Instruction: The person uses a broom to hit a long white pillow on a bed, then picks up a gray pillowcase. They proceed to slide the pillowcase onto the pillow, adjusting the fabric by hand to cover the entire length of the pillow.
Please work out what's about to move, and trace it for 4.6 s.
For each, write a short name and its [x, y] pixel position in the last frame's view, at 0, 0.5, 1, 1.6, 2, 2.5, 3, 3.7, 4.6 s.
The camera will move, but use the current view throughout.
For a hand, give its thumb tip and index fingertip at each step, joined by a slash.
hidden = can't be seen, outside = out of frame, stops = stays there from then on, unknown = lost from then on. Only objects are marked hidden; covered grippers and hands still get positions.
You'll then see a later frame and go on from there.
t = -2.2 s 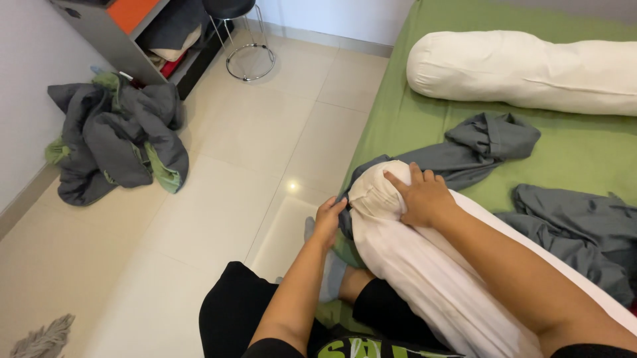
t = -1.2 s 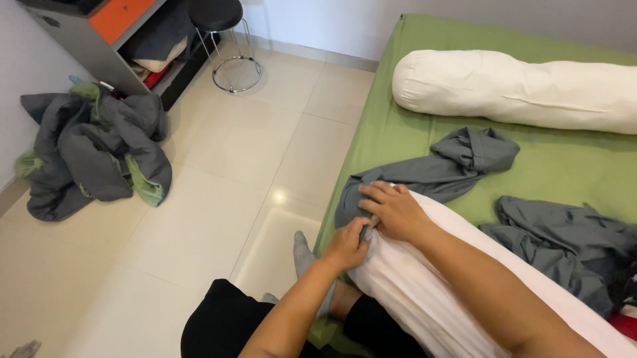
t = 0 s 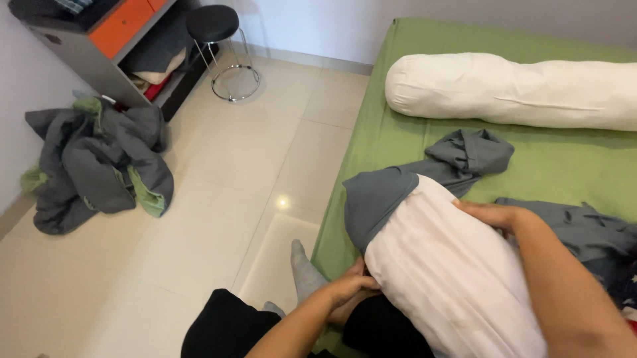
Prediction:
long white bolster pillow: [460, 283] [502, 310] [494, 312] [487, 320] [478, 323] [529, 326] [530, 334] [537, 331] [549, 356]
gray pillowcase: [423, 174] [425, 147] [430, 153] [424, 162] [409, 172] [434, 163] [459, 169] [447, 177] [446, 197]
left hand: [382, 282]/[376, 250] [371, 231]/[387, 227] [370, 201]/[372, 186] [377, 229]/[369, 223] [384, 261]/[372, 258] [436, 276]/[435, 238] [397, 237]/[399, 219] [481, 231]/[477, 231] [434, 306]/[416, 291]
right hand: [451, 201]/[453, 207] [438, 309]/[417, 237] [389, 285]/[380, 229] [394, 263]/[398, 224] [410, 239]/[409, 224] [511, 301]/[539, 233] [439, 265]/[450, 232] [429, 268]/[438, 241] [524, 257]/[519, 253]

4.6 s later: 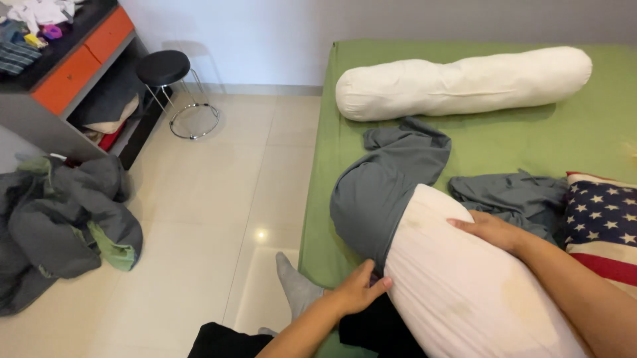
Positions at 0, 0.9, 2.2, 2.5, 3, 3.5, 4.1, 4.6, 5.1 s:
long white bolster pillow: [483, 298] [419, 261] [463, 288] [481, 260] [453, 262] [448, 268] [452, 256] [454, 264] [446, 276]
gray pillowcase: [383, 184] [360, 159] [359, 185] [373, 118] [342, 158] [342, 161] [348, 143] [349, 142] [360, 167]
left hand: [389, 280]/[374, 272] [308, 197]/[315, 181] [378, 279]/[368, 268] [391, 238]/[393, 222] [344, 198]/[341, 183] [363, 205]/[359, 213] [367, 198]/[360, 193] [375, 167]/[376, 161] [382, 231]/[369, 233]
right hand: [450, 221]/[449, 220] [360, 252]/[345, 209] [427, 214]/[420, 218] [422, 215]/[452, 164] [363, 257]/[357, 215] [368, 231]/[366, 218] [409, 229]/[404, 200] [382, 235]/[376, 201] [389, 223]/[395, 217]

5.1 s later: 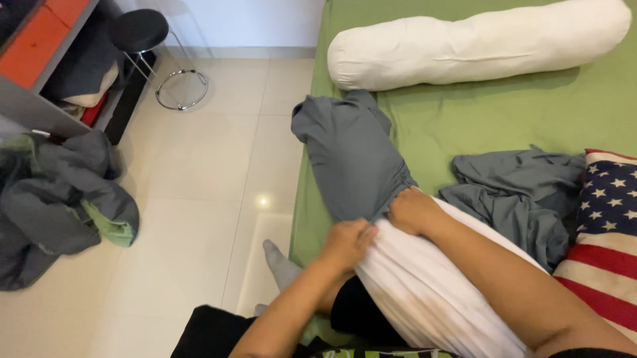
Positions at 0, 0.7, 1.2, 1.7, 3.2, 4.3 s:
long white bolster pillow: [448, 273] [476, 280] [443, 274] [441, 280] [447, 265] [468, 275]
gray pillowcase: [353, 154] [362, 156] [329, 153] [324, 164] [335, 140] [358, 158]
left hand: [377, 227]/[363, 230] [396, 267]/[377, 226] [341, 223]/[327, 199] [390, 208]/[384, 208] [385, 177]/[377, 176] [392, 231]/[386, 218]
right hand: [387, 216]/[394, 208] [470, 236]/[470, 209] [377, 245]/[377, 199] [361, 256]/[359, 242] [374, 253]/[362, 225] [464, 262]/[467, 201]

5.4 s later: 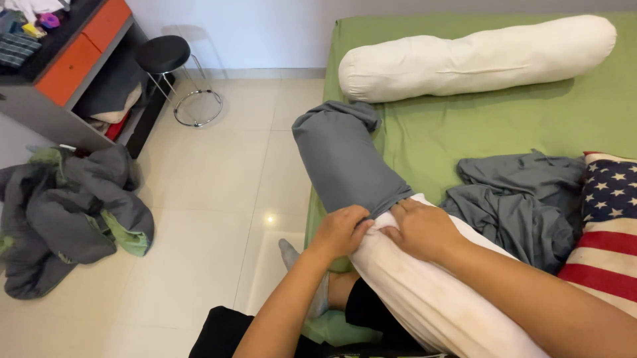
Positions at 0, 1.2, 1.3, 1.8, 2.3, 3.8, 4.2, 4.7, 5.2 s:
long white bolster pillow: [438, 278] [440, 268] [452, 262] [447, 246] [438, 255] [429, 256] [441, 267] [452, 257] [426, 254]
gray pillowcase: [343, 159] [351, 171] [356, 166] [341, 140] [339, 142] [333, 174] [378, 197] [422, 222] [396, 233]
left hand: [374, 220]/[369, 215] [355, 248]/[357, 230] [372, 247]/[379, 233] [371, 214]/[369, 190] [367, 181]/[361, 170] [364, 256]/[352, 258] [345, 209]/[323, 198] [387, 236]/[380, 215] [343, 176]/[338, 172]
right hand: [384, 233]/[395, 216] [459, 222]/[448, 221] [465, 223]/[452, 212] [390, 247]/[384, 229] [397, 245]/[398, 202] [401, 198]/[406, 178] [480, 241]/[475, 234] [403, 174]/[410, 145] [379, 218]/[369, 178]

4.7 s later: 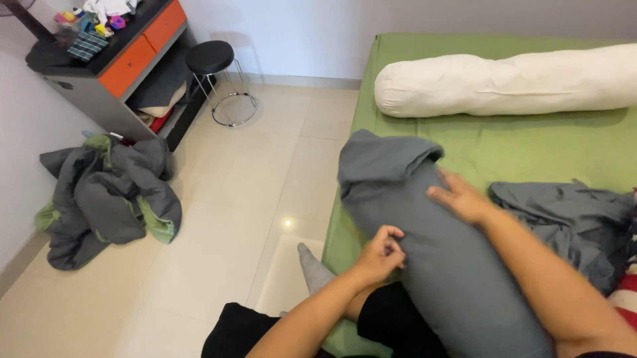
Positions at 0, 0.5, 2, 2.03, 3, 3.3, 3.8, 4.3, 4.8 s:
long white bolster pillow: [473, 288] [445, 282] [442, 284] [443, 289] outside [505, 356] [495, 277] [463, 257] [462, 274]
gray pillowcase: [443, 249] [415, 257] [424, 253] [425, 257] [463, 322] [489, 278] [479, 210] [445, 221] [441, 233]
left hand: [405, 258]/[401, 236] [366, 194]/[361, 190] [431, 199]/[427, 198] [431, 199]/[427, 199] [436, 318]/[422, 310] [401, 161]/[393, 156] [394, 75]/[395, 78] [393, 195]/[388, 193] [389, 217]/[382, 214]
right hand: [427, 198]/[436, 170] [399, 239]/[393, 199] [414, 193]/[406, 177] [419, 189]/[409, 177] [473, 191]/[489, 206] [590, 190]/[584, 219] [556, 160]/[549, 184] [450, 185]/[456, 149] [445, 192]/[455, 196]

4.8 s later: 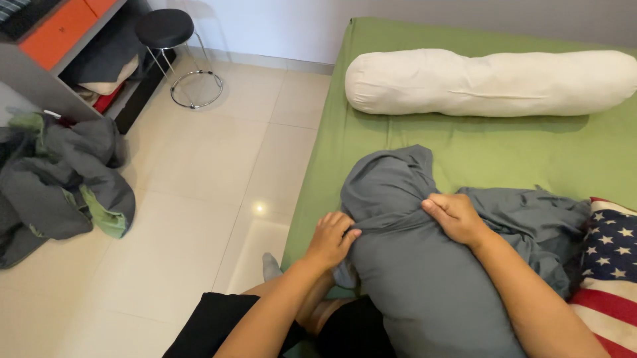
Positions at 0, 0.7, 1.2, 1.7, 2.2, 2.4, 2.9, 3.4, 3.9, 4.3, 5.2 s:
long white bolster pillow: [438, 303] [475, 309] [460, 317] [471, 315] [466, 315] [465, 312] [455, 306] [452, 295] [458, 300] [466, 294] [455, 302]
gray pillowcase: [418, 254] [447, 263] [431, 270] [430, 262] [426, 262] [428, 267] [425, 270] [421, 256] [434, 250] [441, 238] [424, 248]
left hand: [361, 233]/[353, 228] [389, 285]/[376, 228] [355, 234]/[345, 203] [417, 193]/[411, 190] [406, 191]/[398, 179] [405, 191]/[399, 188] [448, 234]/[437, 228] [393, 194]/[386, 193] [349, 167]/[346, 156] [355, 196]/[349, 194] [372, 244]/[366, 237]
right hand: [425, 205]/[436, 209] [495, 253]/[488, 230] [396, 263]/[422, 219] [383, 273]/[398, 226] [383, 282]/[396, 230] [432, 237]/[421, 220] [432, 235]/[421, 207] [443, 207]/[421, 190] [459, 215]/[455, 183] [474, 188]/[468, 189] [428, 202]/[428, 203]

